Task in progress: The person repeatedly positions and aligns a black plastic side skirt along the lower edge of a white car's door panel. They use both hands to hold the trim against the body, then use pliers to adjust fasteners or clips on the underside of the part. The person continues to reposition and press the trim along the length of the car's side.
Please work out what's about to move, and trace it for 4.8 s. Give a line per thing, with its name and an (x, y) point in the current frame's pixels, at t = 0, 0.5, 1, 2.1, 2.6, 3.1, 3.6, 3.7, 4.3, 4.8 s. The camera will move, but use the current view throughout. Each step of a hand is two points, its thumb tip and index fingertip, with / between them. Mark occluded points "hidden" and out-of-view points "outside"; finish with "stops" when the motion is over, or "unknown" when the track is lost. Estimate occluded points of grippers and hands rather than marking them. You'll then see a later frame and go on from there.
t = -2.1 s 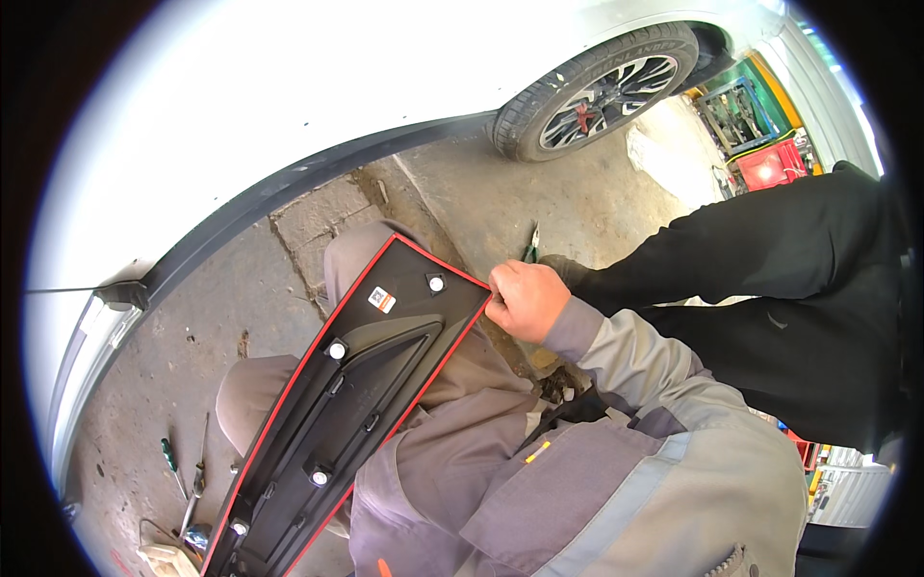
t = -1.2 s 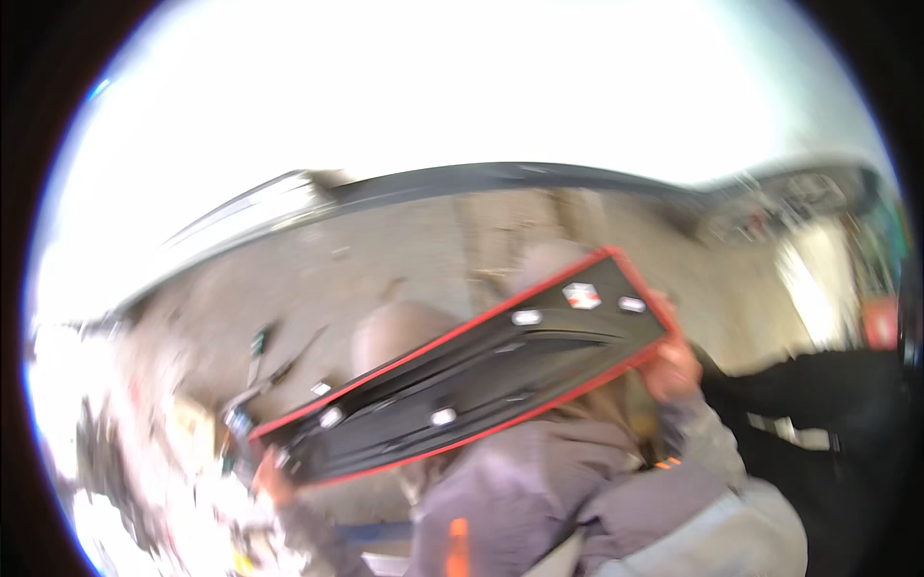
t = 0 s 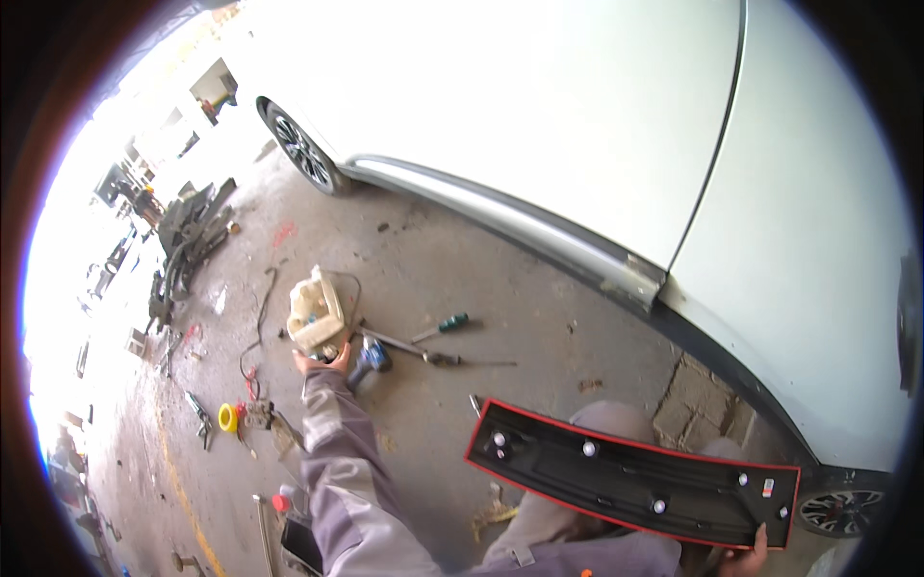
black and silver door trim panel: (632, 477) (654, 484) hidden hidden hidden hidden hidden hidden hidden hidden
long red tape backing strip: (614, 519) (635, 529) hidden hidden hidden hidden hidden hidden hidden hidden
long red tape backing strip: (638, 447) (657, 448) hidden hidden hidden hidden hidden hidden hidden hidden
left hand: (309, 354)/(325, 346) (417, 377)/(422, 369) (534, 385)/(547, 387) (583, 428)/(588, 449) unknown
right hand: (763, 524)/(751, 514) (750, 516)/(742, 503) (799, 515)/(799, 488) unknown

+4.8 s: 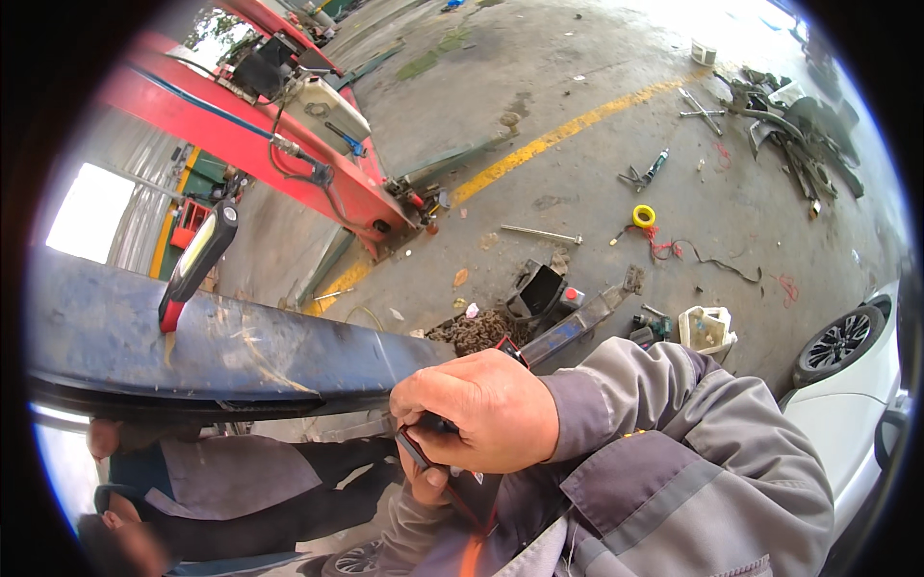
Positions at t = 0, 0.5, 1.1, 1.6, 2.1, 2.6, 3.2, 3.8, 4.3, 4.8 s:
black and silver door trim panel: (471, 488) (493, 487) (510, 502) (513, 509) (500, 471) (502, 433) (502, 428) (506, 504) stops
long red tape backing strip: hidden hidden hidden hidden (486, 423) (617, 291) (634, 355) hidden hidden hidden
short red tape backing strip: (456, 489) (465, 500) hidden hidden (469, 507) (443, 509) (456, 496) (485, 516) (499, 523) (500, 522)
long red tape backing strip: hidden hidden hidden hidden (536, 490) (548, 438) (547, 437) (524, 519) hidden hidden
left hand: (432, 472)/(430, 397) (463, 491)/(454, 387) (485, 495)/(468, 392) (482, 495)/(471, 399) (468, 500)/(466, 409) (428, 500)/(429, 424) (448, 488)/(452, 401) (473, 497)/(473, 408) (487, 495)/(486, 419) (487, 489)/(477, 421)
right hand: (421, 429)/(412, 410) (447, 444)/(434, 416) (474, 456)/(456, 418) (470, 457)/(460, 426) (505, 422)/(491, 377) (688, 249)/(691, 238) (637, 313)/(631, 306) (481, 466)/(479, 455) (478, 457)/(478, 453) (473, 457)/(468, 449)

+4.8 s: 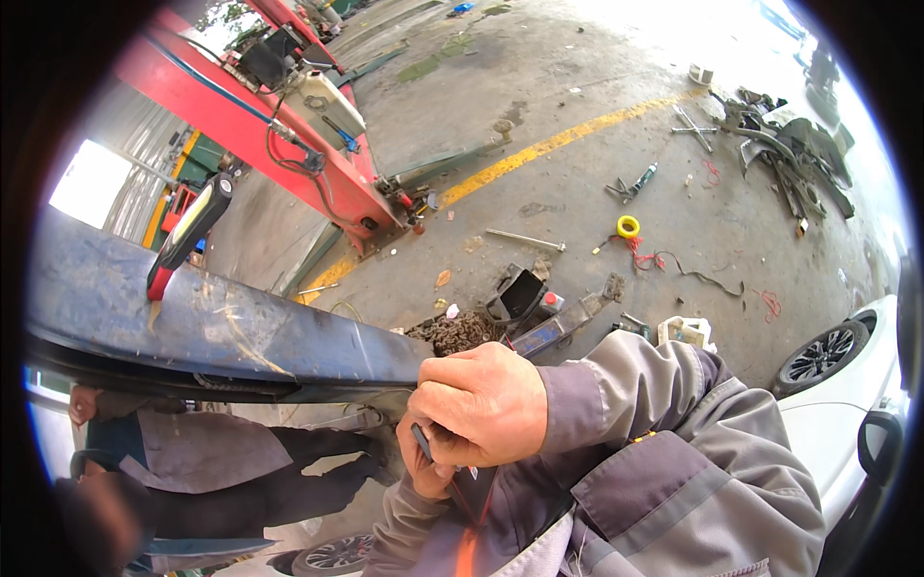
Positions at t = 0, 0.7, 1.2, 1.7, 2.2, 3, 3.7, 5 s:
black and silver door trim panel: (469, 483) (468, 474) (451, 406) (436, 399) (443, 390) (445, 389) (440, 403) (445, 399)
short red tape backing strip: (459, 496) (460, 488) (500, 434) hidden hidden hidden hidden hidden
long red tape backing strip: hidden hidden (479, 442) (458, 438) (519, 384) (515, 387) (508, 401) (509, 385)
short red tape backing strip: hidden hidden hidden (527, 346) (518, 365) (518, 360) (507, 381) (503, 356)
left hand: (448, 462)/(443, 398) (437, 453)/(443, 380) (360, 420)/(383, 378) (339, 398)/(366, 360) (371, 390)/(393, 355) (377, 394)/(398, 356) (376, 404)/(394, 367) (379, 416)/(390, 377)
right hand: (433, 425)/(428, 413) (451, 414)/(451, 407) (536, 377)/(536, 368) (512, 410)/(503, 402) (462, 472)/(458, 466) (460, 469)/(458, 468) (458, 486)/(453, 477) (466, 472)/(464, 473)

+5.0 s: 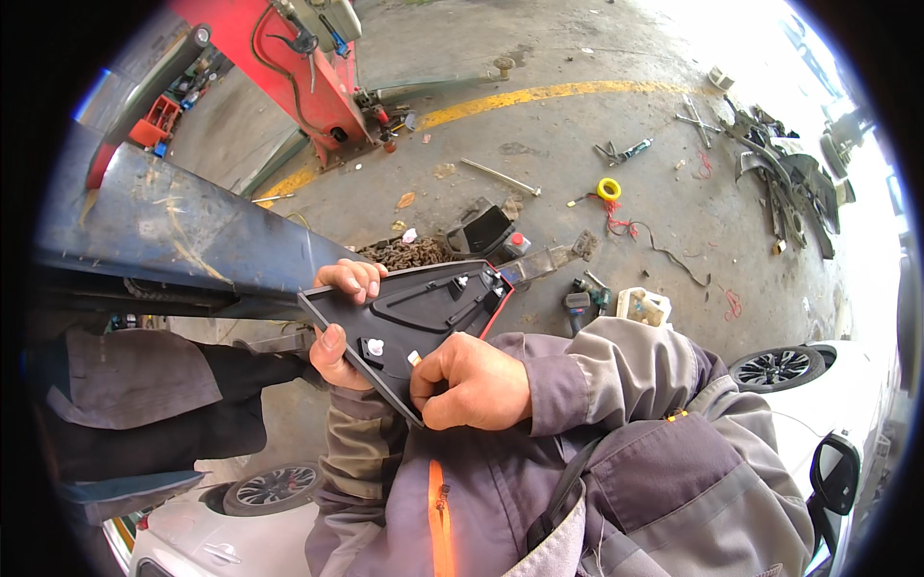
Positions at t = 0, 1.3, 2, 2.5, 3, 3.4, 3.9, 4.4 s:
black and silver door trim panel: (419, 320) (393, 293) (428, 217) (378, 269) (316, 246) (335, 222) (345, 225) (350, 235)
long red tape backing strip: (495, 314) (624, 239) hidden hidden hidden hidden hidden hidden
short red tape backing strip: (500, 277) (547, 205) (413, 95) (308, 177) (280, 219) (318, 220) (336, 228) (337, 234)
left hand: (333, 334)/(352, 284) (196, 427)/(201, 369) (275, 328)/(271, 244) (331, 321)/(328, 96) (360, 312)/(277, 149) (394, 287)/(301, 149) (393, 299)/(322, 170) (387, 311)/(329, 172)
right hand: (432, 416)/(429, 417) (568, 220)/(544, 251) (487, 124)/(439, 117) (404, 171)/(330, 174) (338, 281)/(332, 259) (347, 304)/(337, 288) (367, 306)/(360, 294) (368, 307)/(358, 304)

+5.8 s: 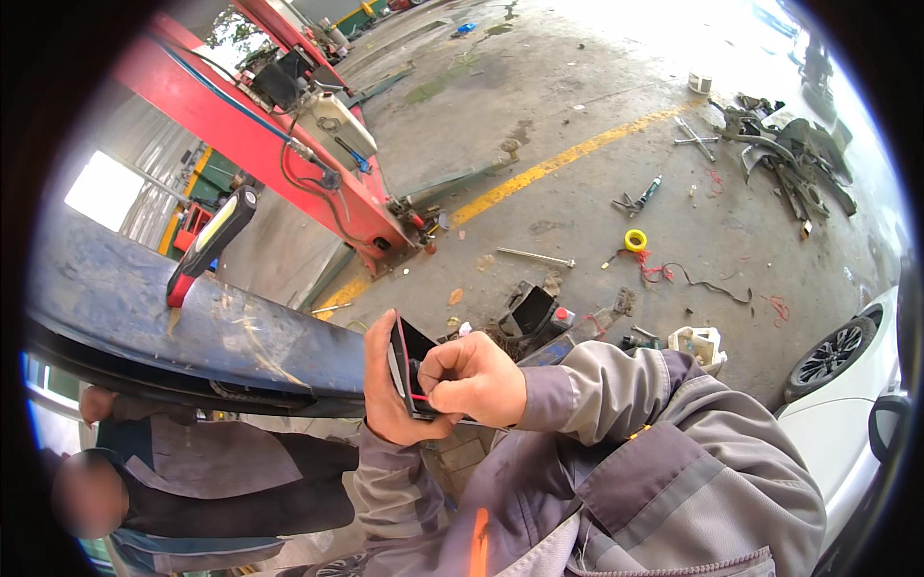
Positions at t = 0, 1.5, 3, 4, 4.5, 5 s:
black and silver door trim panel: (414, 364) (367, 496) (385, 562) (439, 545) (468, 542) (462, 552)
short red tape backing strip: (409, 381) hidden (333, 541) (368, 551) (383, 558) (397, 564)
left hand: (450, 412)/(386, 315) (387, 482)/(307, 510) (408, 558)/outside (440, 539)/(441, 552) (550, 512)/(550, 526) (551, 534)/(559, 537)
right hand: (437, 397)/(429, 398) (422, 493)/(356, 476) (337, 552)/(360, 557) (365, 548)/(373, 551) (396, 557)/(404, 559) (396, 563)/(410, 560)

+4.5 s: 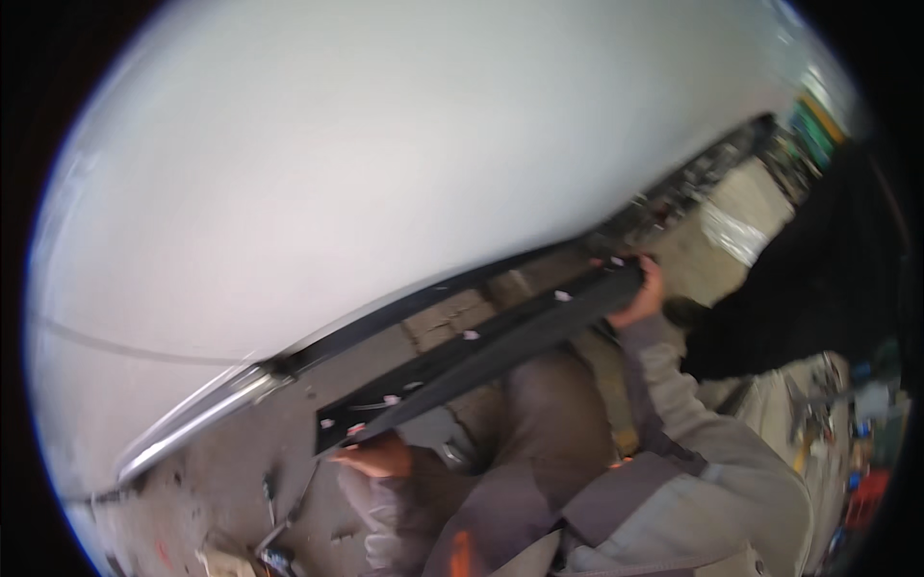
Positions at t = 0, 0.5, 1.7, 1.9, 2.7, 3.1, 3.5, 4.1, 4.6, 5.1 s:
black and silver door trim panel: (491, 355) (501, 320) (813, 434) (445, 534) (489, 395) (481, 397) (500, 386) (492, 332) (471, 309) (448, 305)
short red tape backing strip: (675, 248) (637, 237) outside outside (677, 322) hidden hidden hidden hidden hidden
left hand: (322, 458)/(329, 414) (298, 420)/(308, 388) (674, 437)/(578, 382) (547, 445)/(513, 378) (387, 445)/(396, 407) (392, 453)/(396, 414) (393, 451)/(405, 398) (302, 411)/(310, 356) (310, 377)/(326, 340) (305, 366)/(321, 344)

